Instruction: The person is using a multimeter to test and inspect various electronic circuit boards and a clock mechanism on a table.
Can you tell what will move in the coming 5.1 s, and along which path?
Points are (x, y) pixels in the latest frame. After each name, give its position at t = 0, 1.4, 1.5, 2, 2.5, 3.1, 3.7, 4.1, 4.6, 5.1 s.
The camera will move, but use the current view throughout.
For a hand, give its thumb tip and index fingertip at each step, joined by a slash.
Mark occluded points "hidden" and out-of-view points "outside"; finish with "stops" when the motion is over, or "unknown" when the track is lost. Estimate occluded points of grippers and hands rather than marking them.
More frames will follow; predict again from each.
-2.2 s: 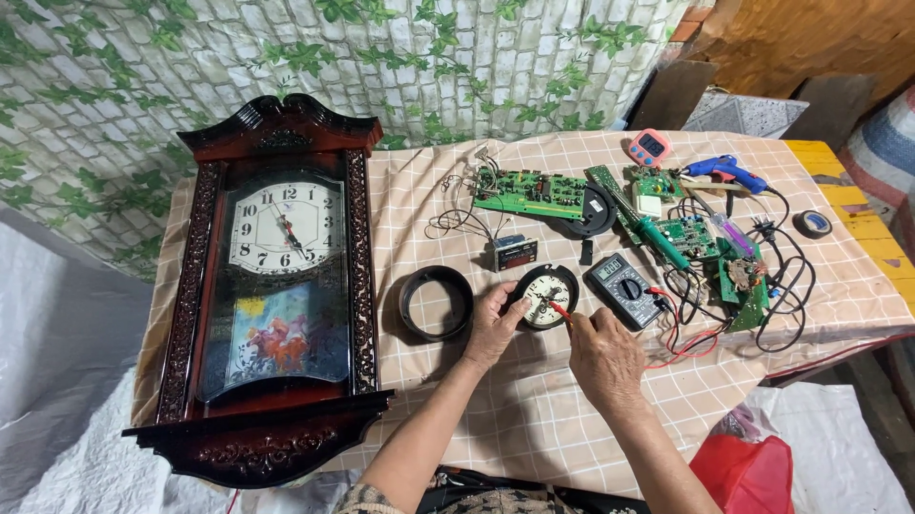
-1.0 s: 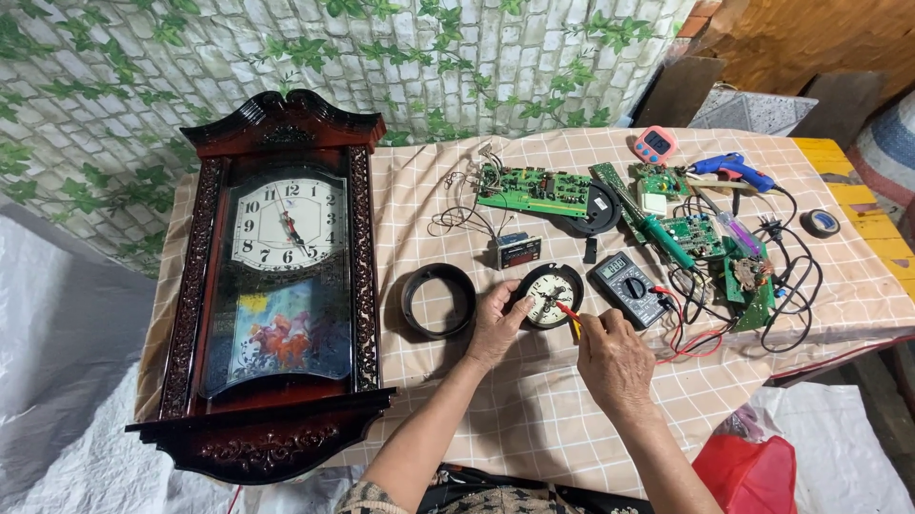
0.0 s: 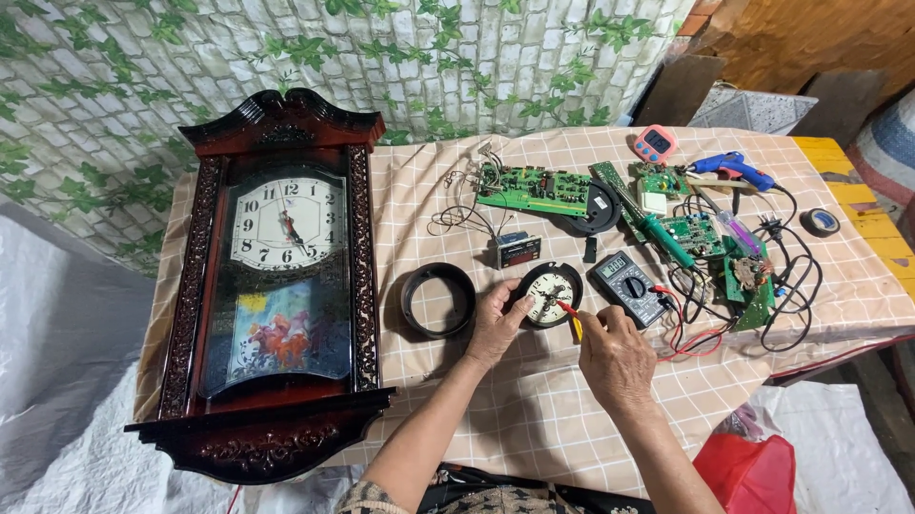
right hand: (588, 327)/(582, 320) (579, 328)/(575, 318) (580, 328)/(576, 318) (581, 328)/(578, 316) (581, 328)/(578, 316) (577, 320)/(586, 328) (570, 315)/(582, 323) stops

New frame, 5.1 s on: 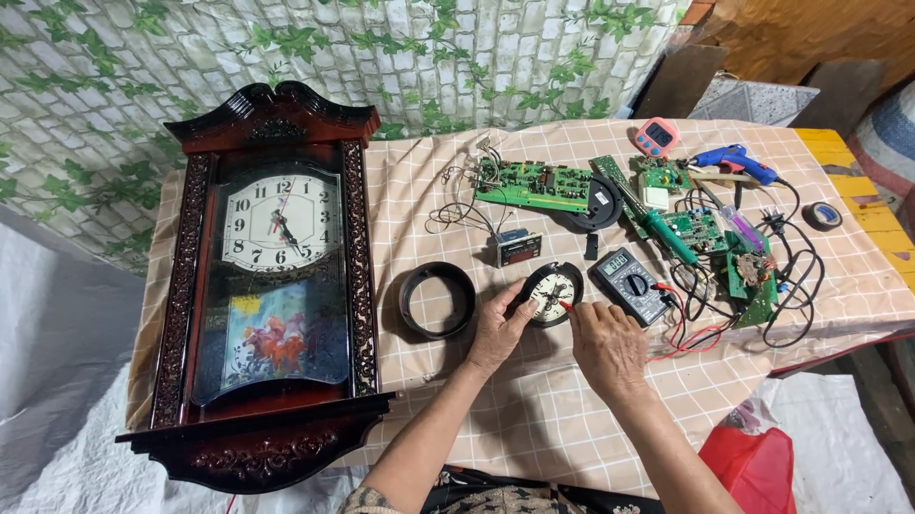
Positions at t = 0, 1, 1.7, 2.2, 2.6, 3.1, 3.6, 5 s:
red multimeter probe: (566, 306) (605, 320) (591, 304) (585, 302) stops
left hand: (538, 301)/(535, 278) (535, 283)/(527, 257) (561, 295)/(548, 261) stops
right hand: (570, 313)/(581, 320) (610, 337)/(604, 318) (602, 322)/(597, 313) (597, 317)/(591, 311) (597, 318)/(591, 312) (598, 319)/(590, 312) (596, 320)/(588, 311) (584, 310)/(594, 316)

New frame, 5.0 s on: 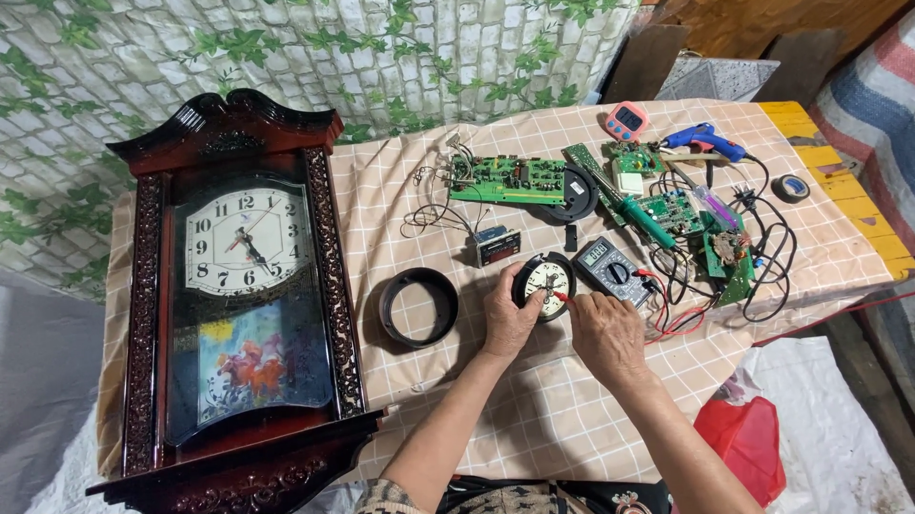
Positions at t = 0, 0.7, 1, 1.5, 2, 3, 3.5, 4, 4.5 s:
right hand: (568, 305)/(578, 311) (568, 301)/(577, 311) (574, 302)/(577, 305) (573, 302)/(581, 310) (570, 306)/(575, 302) (568, 303)/(580, 311) (578, 305)/(578, 305) (585, 317)/(586, 314) (563, 308)/(564, 306)

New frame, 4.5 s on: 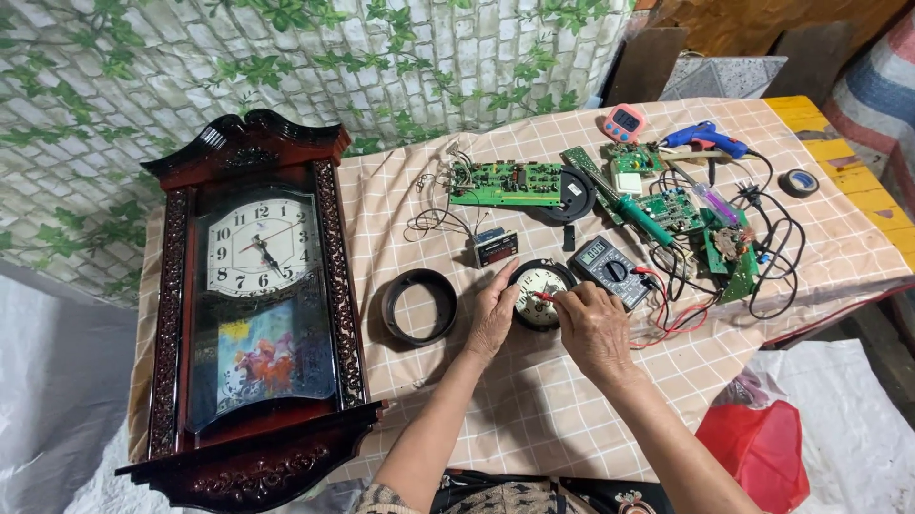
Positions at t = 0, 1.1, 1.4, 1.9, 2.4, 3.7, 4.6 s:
red multimeter probe: (545, 297) (557, 299) (571, 303) (558, 300) (557, 295) (580, 323) (582, 324)
right hand: (556, 303)/(557, 302) (568, 306)/(569, 302) (585, 312)/(584, 308) (570, 309)/(569, 304) (567, 306)/(566, 300) (590, 335)/(588, 328) (590, 335)/(590, 329)

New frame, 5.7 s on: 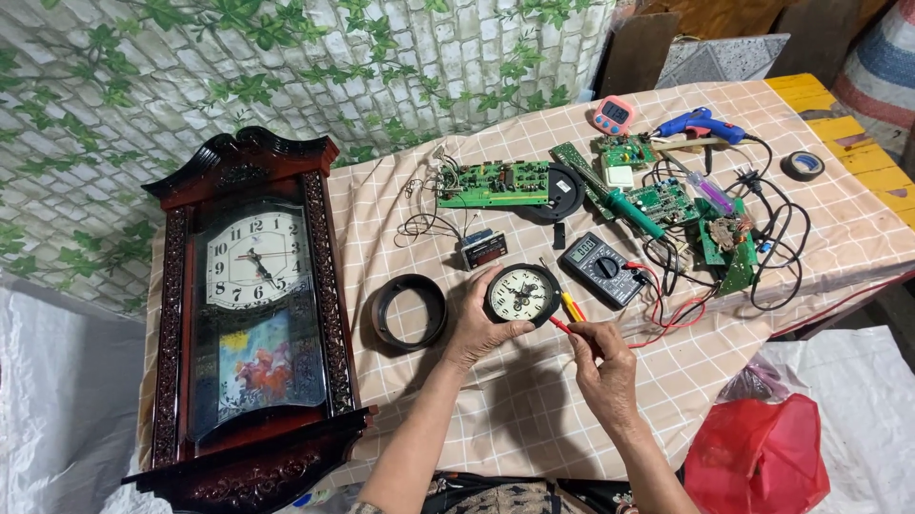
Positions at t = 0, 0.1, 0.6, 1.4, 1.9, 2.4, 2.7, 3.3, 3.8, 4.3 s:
small round black clock with cream dial: (520, 297) (520, 296) (513, 290) (517, 292) (508, 296) (501, 301) (504, 302) (509, 308) (502, 303) (501, 302)
red multimeter probe: (562, 327) (559, 326) (557, 327) (556, 316) (558, 284) (567, 279) (564, 277) (572, 282) stops
yellow and red screwdriver: (569, 303) (569, 303) (569, 303) (569, 303) (569, 303) (569, 303) (569, 303) (569, 303) (552, 293) (555, 301)
left hand: (532, 330)/(500, 267) (529, 325)/(502, 268) (511, 311)/(501, 268) (520, 323)/(493, 265) (530, 333)/(476, 264) (526, 329)/(474, 273) (525, 332)/(477, 276) (525, 340)/(489, 278) (520, 336)/(479, 274) (520, 336)/(480, 274)
right hand: (574, 333)/(571, 327) (571, 337)/(568, 330) (566, 340)/(565, 323) (565, 327)/(564, 316) (560, 291)/(559, 285) (571, 294)/(574, 290) (570, 293)/(571, 288) (544, 306)/(541, 301) (568, 313)/(570, 299) (568, 314)/(569, 303)

